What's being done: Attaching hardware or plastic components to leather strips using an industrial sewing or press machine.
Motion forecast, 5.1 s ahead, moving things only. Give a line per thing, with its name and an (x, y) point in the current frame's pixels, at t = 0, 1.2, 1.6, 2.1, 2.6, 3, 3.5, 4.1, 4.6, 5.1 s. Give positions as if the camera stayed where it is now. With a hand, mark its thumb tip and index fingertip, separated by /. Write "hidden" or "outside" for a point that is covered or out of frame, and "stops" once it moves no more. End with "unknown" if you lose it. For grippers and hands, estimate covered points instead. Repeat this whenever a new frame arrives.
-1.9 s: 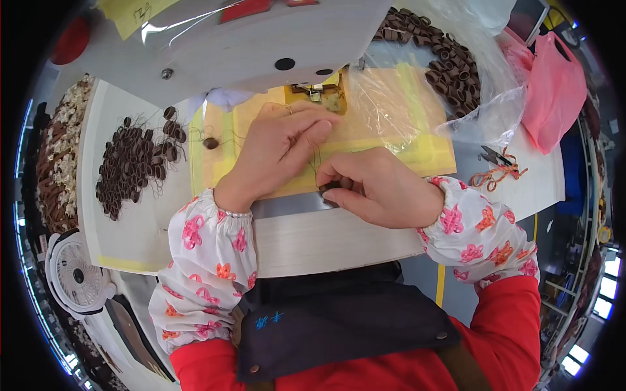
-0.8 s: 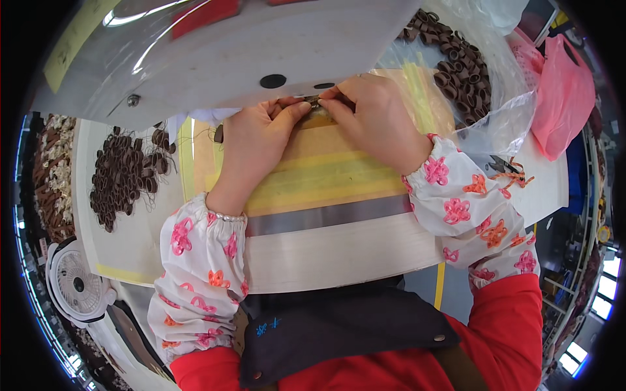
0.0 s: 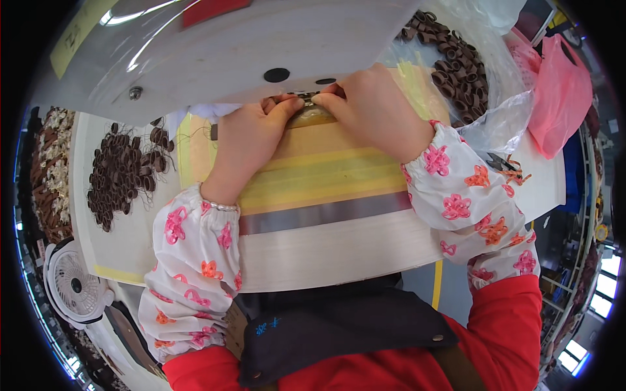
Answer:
brown leather loop: (214, 132) (180, 164) (185, 177) stops
brown leather loop: (307, 100) (214, 145) (221, 131) stops
brown leather loop: hidden hidden (372, 30) (325, 114) (320, 128) (311, 117) (307, 112) (314, 108) (314, 100) (313, 98)
left hand: (305, 99)/(281, 123) (204, 142)/(199, 158) (291, 121)/(283, 100) (298, 120)/(291, 113) (321, 145)/(314, 120) (315, 126)/(308, 121) (316, 119)/(308, 117) (305, 118)/(299, 109) (306, 100)/(297, 103) (306, 102)/(291, 104)
right hand: (325, 99)/(336, 92) (375, 30)/(380, 20) (374, 39)/(367, 23) (333, 114)/(323, 101) (327, 127)/(321, 112) (319, 136)/(318, 115) (319, 124)/(324, 110) (324, 115)/(329, 105) (326, 97)/(329, 92) (328, 97)/(340, 91)

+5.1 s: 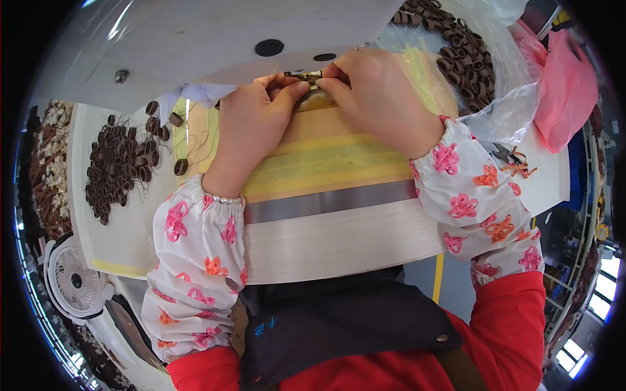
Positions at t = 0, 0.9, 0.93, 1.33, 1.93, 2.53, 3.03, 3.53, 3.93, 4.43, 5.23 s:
brown leather loop: (312, 83) (313, 83) (314, 84) (314, 93) (315, 106) (312, 84) (314, 83) (314, 82) (314, 83) (316, 83) (247, 98)
left hand: (305, 87)/(290, 90) (302, 84)/(289, 88) (302, 85)/(289, 88) (304, 130)/(316, 119) (302, 109)/(300, 100) (304, 91)/(292, 91) (305, 89)/(293, 93) (307, 87)/(294, 92) (299, 87)/(290, 92) (300, 87)/(286, 96) (279, 103)/(273, 80)
right hand: (328, 81)/(340, 76) (326, 81)/(340, 79) (326, 80)/(340, 79) (320, 102)/(329, 97) (323, 110)/(324, 104) (325, 87)/(328, 79) (330, 82)/(335, 80) (329, 80)/(338, 77) (326, 82)/(334, 75) (323, 82)/(333, 78) (369, 33)/(362, 17)

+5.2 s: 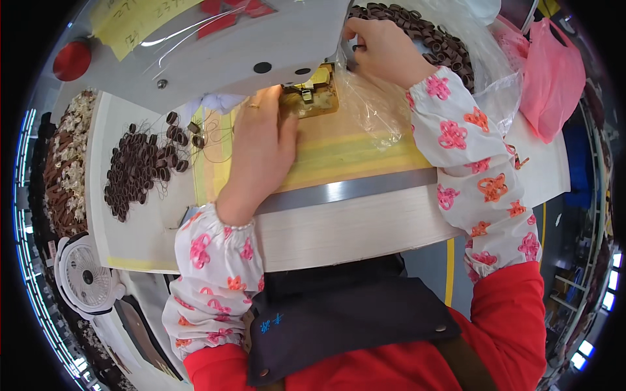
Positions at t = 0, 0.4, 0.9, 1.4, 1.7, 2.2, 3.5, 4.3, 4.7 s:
brown leather loop: (257, 107) (233, 116) stops
brown leather loop: (358, 48) (319, 100) (313, 121) (314, 112) (310, 97) (312, 94) (310, 94) (325, 117) (310, 105)
left hand: (284, 112)/(278, 93) (288, 108)/(282, 101) (312, 130)/(309, 112) (310, 116)/(305, 111) (305, 104)/(298, 100) (306, 98)/(297, 99) (297, 97)/(287, 98) (300, 121)/(303, 113) (303, 114)/(302, 102)
right hand: (359, 49)/(352, 35) (323, 105)/(316, 93) (320, 118)/(315, 103) (317, 117)/(317, 103) (322, 100)/(324, 92) (322, 93)/(325, 87) (321, 93)/(329, 90) (328, 126)/(329, 119) (314, 109)/(318, 105)

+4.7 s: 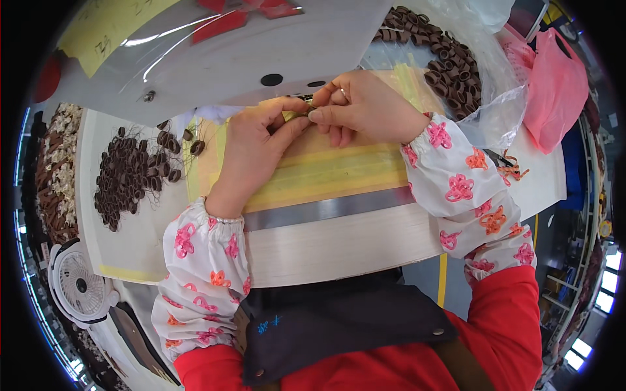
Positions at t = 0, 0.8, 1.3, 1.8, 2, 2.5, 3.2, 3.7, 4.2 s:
brown leather loop: (310, 111) (313, 103) (312, 102) (312, 103) (311, 101) (304, 103) (238, 140) (226, 123) (226, 123)
brown leather loop: hidden hidden hidden hidden hidden hidden hidden (371, 30) (319, 123)
left hand: (303, 122)/(302, 108) (306, 109)/(294, 108) (303, 104)/(292, 110) (304, 105)/(290, 115) (304, 104)/(290, 115) (296, 104)/(284, 110) (229, 143)/(217, 161) (297, 116)/(285, 100) (294, 119)/(294, 125)
right hand: (314, 116)/(318, 112) (323, 102)/(329, 96) (324, 101)/(329, 95) (327, 101)/(337, 97) (325, 99)/(336, 95) (321, 101)/(331, 97) (392, 52)/(398, 48) (380, 40)/(369, 28) (326, 126)/(316, 112)

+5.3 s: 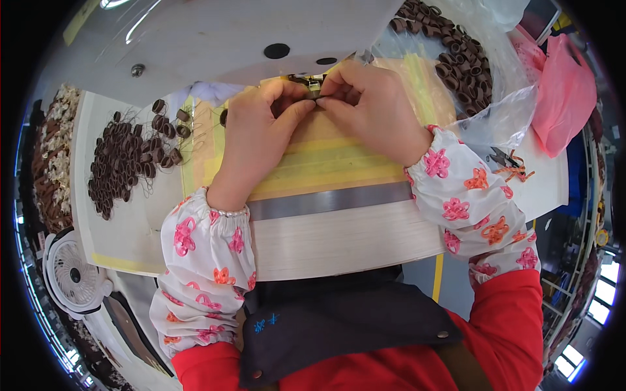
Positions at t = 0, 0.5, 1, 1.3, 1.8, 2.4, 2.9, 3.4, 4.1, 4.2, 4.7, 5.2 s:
brown leather loop: (317, 101) (316, 87) (319, 86) (318, 86) (314, 87) (322, 88) (320, 95) (318, 103) (318, 85) stops
left hand: (308, 102)/(300, 97) (307, 87)/(299, 90) (308, 87)/(296, 89) (308, 89)/(297, 89) (301, 86)/(292, 89) (306, 87)/(294, 88) (314, 133)/(324, 121) (307, 111)/(309, 99) (309, 91)/(298, 93) (309, 90)/(298, 91) (309, 89)/(294, 97) (307, 89)/(292, 95)
right hand: (327, 99)/(330, 90) (329, 86)/(334, 80) (338, 82)/(341, 83) (335, 84)/(342, 82) (329, 83)/(339, 82) (329, 84)/(338, 82) (324, 115)/(330, 110) (320, 108)/(330, 105) (328, 87)/(333, 80) (329, 86)/(334, 81) (335, 85)/(343, 83) (333, 83)/(340, 81)

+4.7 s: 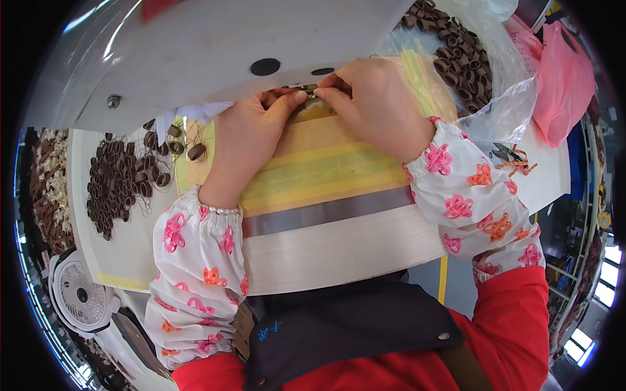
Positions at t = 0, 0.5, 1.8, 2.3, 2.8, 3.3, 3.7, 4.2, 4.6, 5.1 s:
brown leather loop: (310, 93) (309, 92) (242, 132) (230, 132) stops
left hand: (302, 94)/(286, 102) (300, 93)/(285, 101) (244, 126)/(238, 134) (231, 125)/(230, 127) (231, 117)/(226, 116) (229, 118)/(226, 115) (182, 121)/(176, 113) (171, 133)/(169, 125) (171, 127)/(155, 122) (163, 146)/(134, 154)
right hand: (329, 89)/(337, 85) (327, 86)/(334, 84) (341, 86)/(346, 79) (339, 85)/(340, 75) (338, 85)/(342, 78) (337, 86)/(343, 77) (355, 74)/(364, 74) (353, 77)/(369, 83) (344, 77)/(361, 81) (328, 113)/(342, 111)

